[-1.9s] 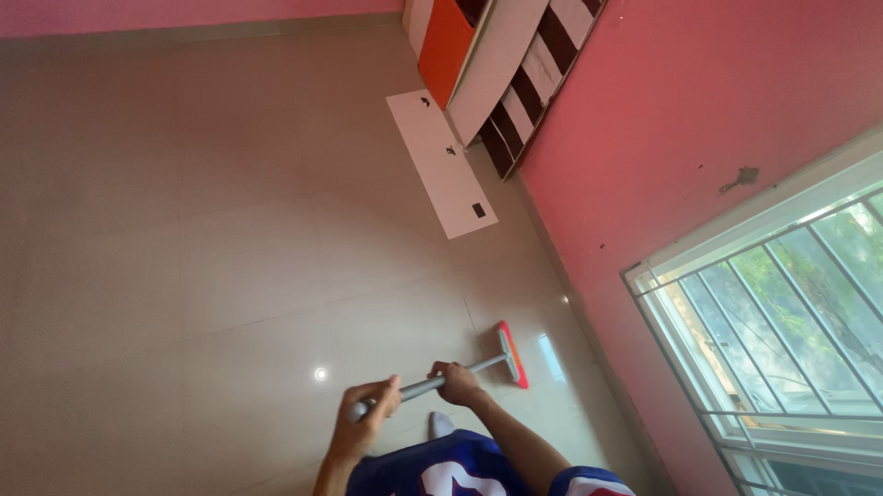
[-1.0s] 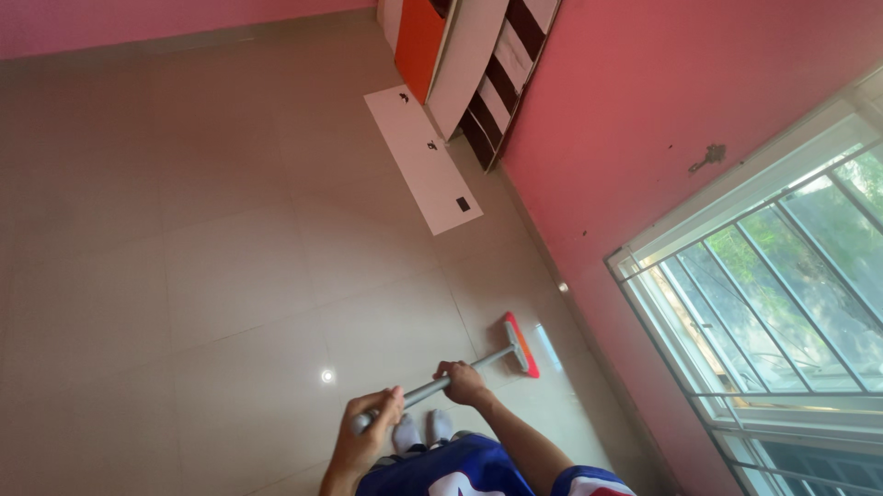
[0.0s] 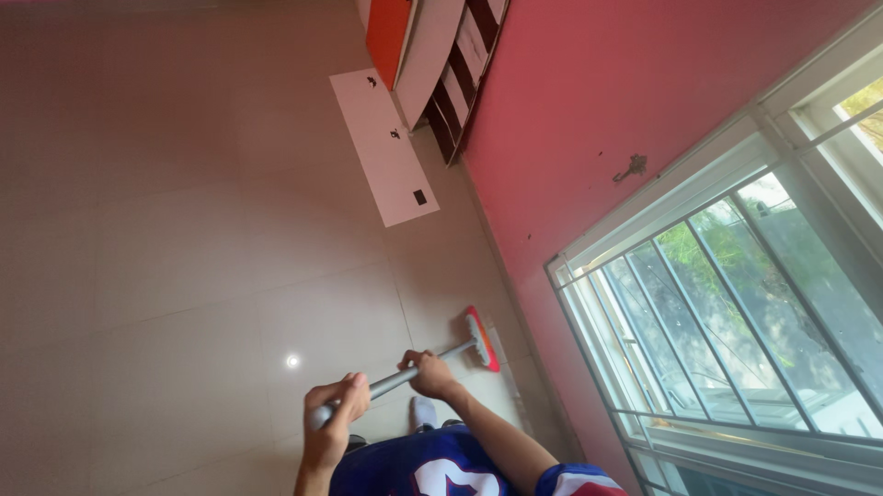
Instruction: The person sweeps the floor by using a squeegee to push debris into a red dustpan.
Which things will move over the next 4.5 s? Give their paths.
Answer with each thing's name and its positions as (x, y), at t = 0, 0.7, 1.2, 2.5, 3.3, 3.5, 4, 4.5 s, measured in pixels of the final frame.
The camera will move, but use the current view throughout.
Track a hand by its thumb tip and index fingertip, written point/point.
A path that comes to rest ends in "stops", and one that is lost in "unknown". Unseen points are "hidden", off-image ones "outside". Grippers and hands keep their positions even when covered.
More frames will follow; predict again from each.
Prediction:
red floor squeegee with grey handle: (408, 373) (430, 379) (386, 385) (357, 395) (320, 394) (251, 402) (186, 410) (161, 437)
left hand: (358, 378)/(346, 416) (392, 392)/(386, 430) (294, 405)/(294, 445) (286, 425)/(280, 453) (230, 415)/(224, 451) (129, 416)/(115, 460) outside (13, 468)/outside
right hand: (406, 373)/(403, 368) (429, 373)/(431, 370) (393, 387)/(394, 378) (379, 383)/(375, 381) (349, 382)/(351, 379) (292, 393)/(292, 390) (242, 404)/(249, 396) (217, 419)/(213, 413)

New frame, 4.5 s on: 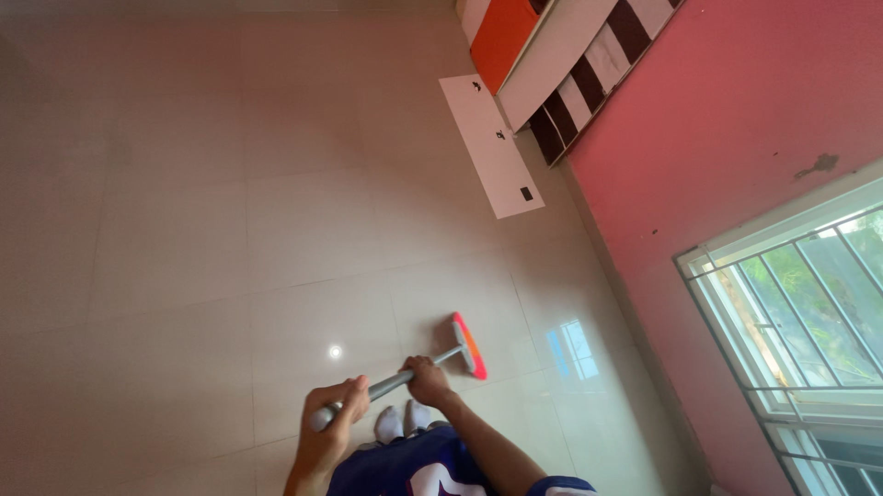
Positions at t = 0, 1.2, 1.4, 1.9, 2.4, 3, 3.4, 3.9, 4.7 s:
red floor squeegee with grey handle: (403, 378) (301, 393) (342, 395) (288, 415) (305, 415) (170, 441) (285, 435) (112, 444) (120, 452)
left hand: (359, 379)/(349, 419) (202, 402)/(188, 447) (239, 410)/(245, 446) (202, 444)/(188, 487) (211, 435)/(201, 466) outside (177, 465)/(187, 484) outside outside
right hand: (406, 375)/(401, 369) (322, 393)/(328, 386) (368, 390)/(371, 387) (304, 405)/(314, 406) (339, 406)/(338, 400) (221, 432)/(232, 424) (318, 427)/(329, 417) (172, 428)/(181, 424) (188, 433)/(192, 428)

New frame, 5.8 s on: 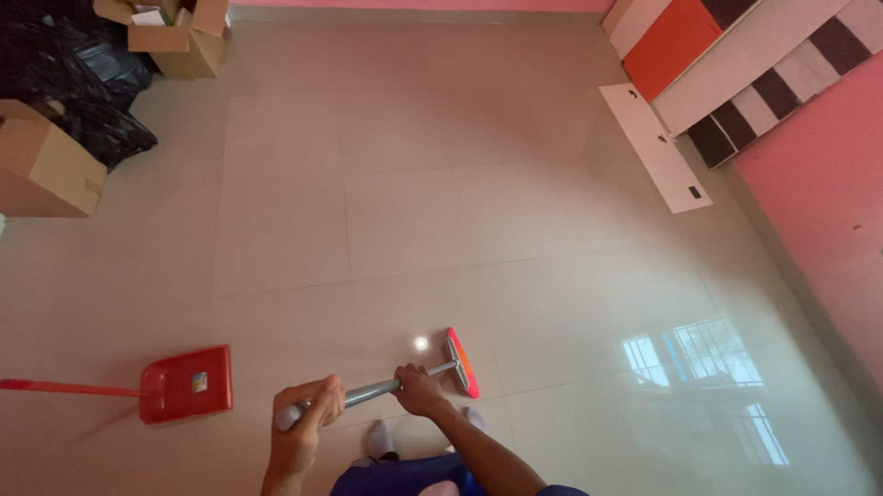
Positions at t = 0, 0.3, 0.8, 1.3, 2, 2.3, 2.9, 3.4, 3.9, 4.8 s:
red floor squeegee with grey handle: (390, 386) (409, 382) (372, 407) (398, 397) (303, 418) (362, 422) (284, 423) (220, 434) (251, 423) (212, 426)
left hand: (329, 377)/(317, 420) (328, 373)/(324, 410) (308, 412)/(295, 453) (334, 412)/(343, 432) (184, 447)/(179, 485) (292, 435)/(286, 469) (148, 457)/outside (92, 467)/outside (132, 451)/(124, 486) (83, 451)/(77, 488)
right hand: (394, 389)/(399, 382) (416, 384)/(423, 379) (374, 397)/(382, 396) (408, 390)/(412, 383) (327, 409)/(336, 404) (382, 413)/(381, 407) (315, 419)/(317, 410) (260, 421)/(261, 416) (294, 412)/(295, 407) (263, 413)/(264, 406)

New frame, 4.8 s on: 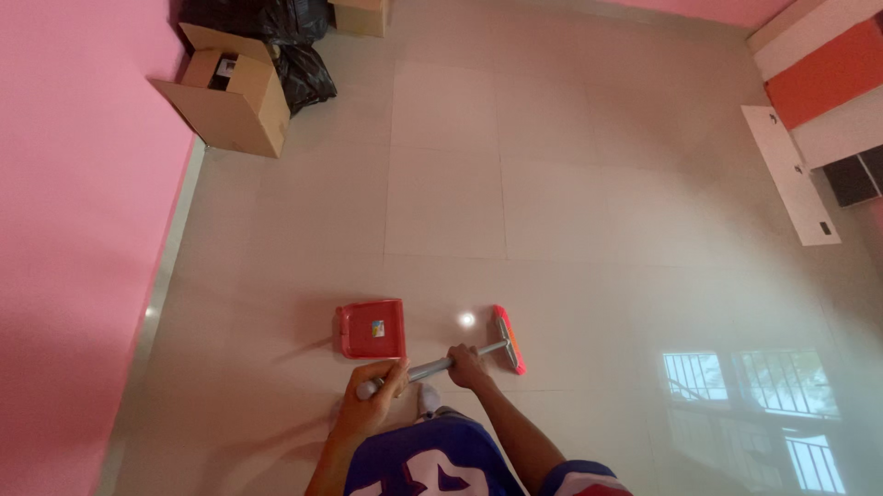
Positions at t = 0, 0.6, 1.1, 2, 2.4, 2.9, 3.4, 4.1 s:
red floor squeegee with grey handle: (441, 364) (326, 351) (344, 359) (348, 361) (389, 354) (457, 359) (449, 341) (416, 345)
left hand: (404, 361)/(396, 391) (245, 351)/(227, 388) (281, 358)/(266, 395) (290, 358)/(272, 394) (315, 341)/(308, 378) (420, 355)/(411, 383) (402, 327)/(387, 356) (367, 320)/(357, 353)
right hand: (446, 362)/(445, 356) (344, 353)/(347, 345) (365, 359)/(362, 353) (364, 358)/(361, 353) (394, 360)/(404, 355) (449, 351)/(458, 353) (447, 348)/(449, 341) (408, 355)/(414, 345)

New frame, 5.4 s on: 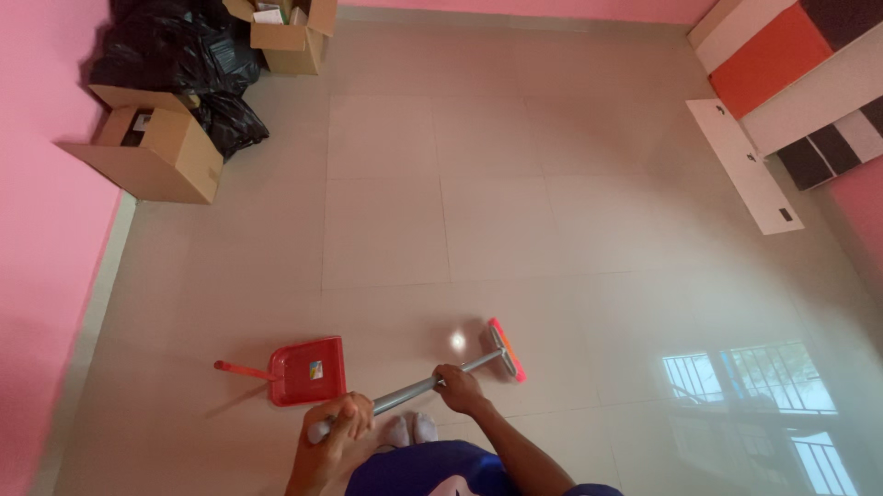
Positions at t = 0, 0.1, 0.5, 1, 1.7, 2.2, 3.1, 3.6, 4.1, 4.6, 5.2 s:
red floor squeegee with grey handle: (429, 383) (447, 377) (440, 387) (425, 376) (478, 373) (529, 369) (569, 357) (533, 359) (587, 350) (557, 348) (643, 353)
left hand: (349, 401)/(350, 430) (372, 396)/(385, 408) (399, 390)/(392, 418) (364, 383)/(356, 415) (445, 378)/(434, 411) (507, 375)/(510, 397) (554, 357)/(558, 380) (516, 355)/(514, 384) (570, 349)/(566, 375) (549, 329)/(539, 366) (648, 354)/(641, 382)
right hand: (434, 386)/(437, 379) (452, 380)/(454, 374) (446, 381)/(443, 376) (420, 382)/(428, 376) (467, 376)/(468, 371) (514, 368)/(521, 362) (547, 361)/(553, 355) (510, 364)/(516, 363) (568, 356)/(571, 349) (530, 359)/(534, 355) (614, 357)/(614, 354)

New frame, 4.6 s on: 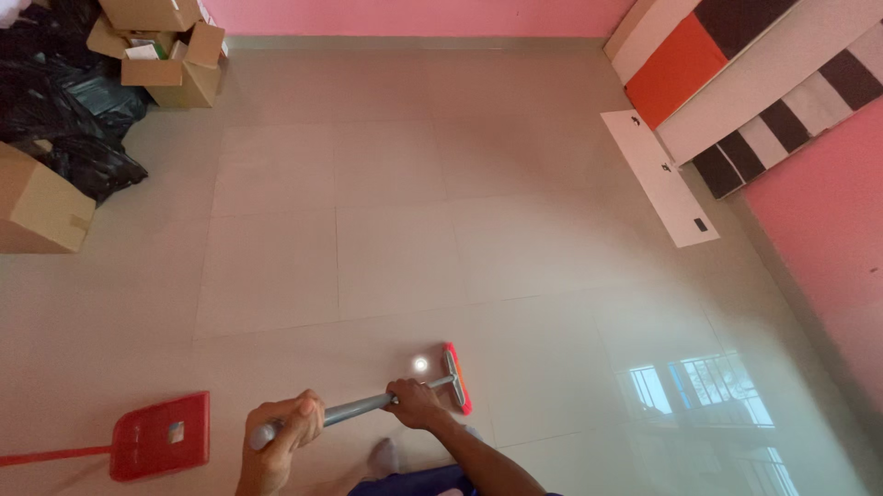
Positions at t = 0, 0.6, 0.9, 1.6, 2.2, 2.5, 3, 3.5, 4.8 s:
red floor squeegee with grey handle: (382, 401) (492, 395) (446, 397) (474, 381) (563, 371) (533, 373) (561, 362) (532, 356) (660, 358)
left hand: (304, 400)/(292, 442) (455, 408)/(447, 440) (400, 405)/(390, 445) (446, 369)/(429, 405) (545, 368)/(547, 393) (517, 367)/(505, 405) (533, 359)/(532, 395) (532, 342)/(522, 382) (671, 348)/(671, 376)
right hand: (386, 405)/(394, 400) (487, 394)/(487, 389) (437, 404)/(443, 397) (468, 382)/(466, 380) (546, 371)/(550, 372) (511, 372)/(517, 378) (547, 367)/(547, 366) (505, 360)/(509, 361) (628, 364)/(627, 363)

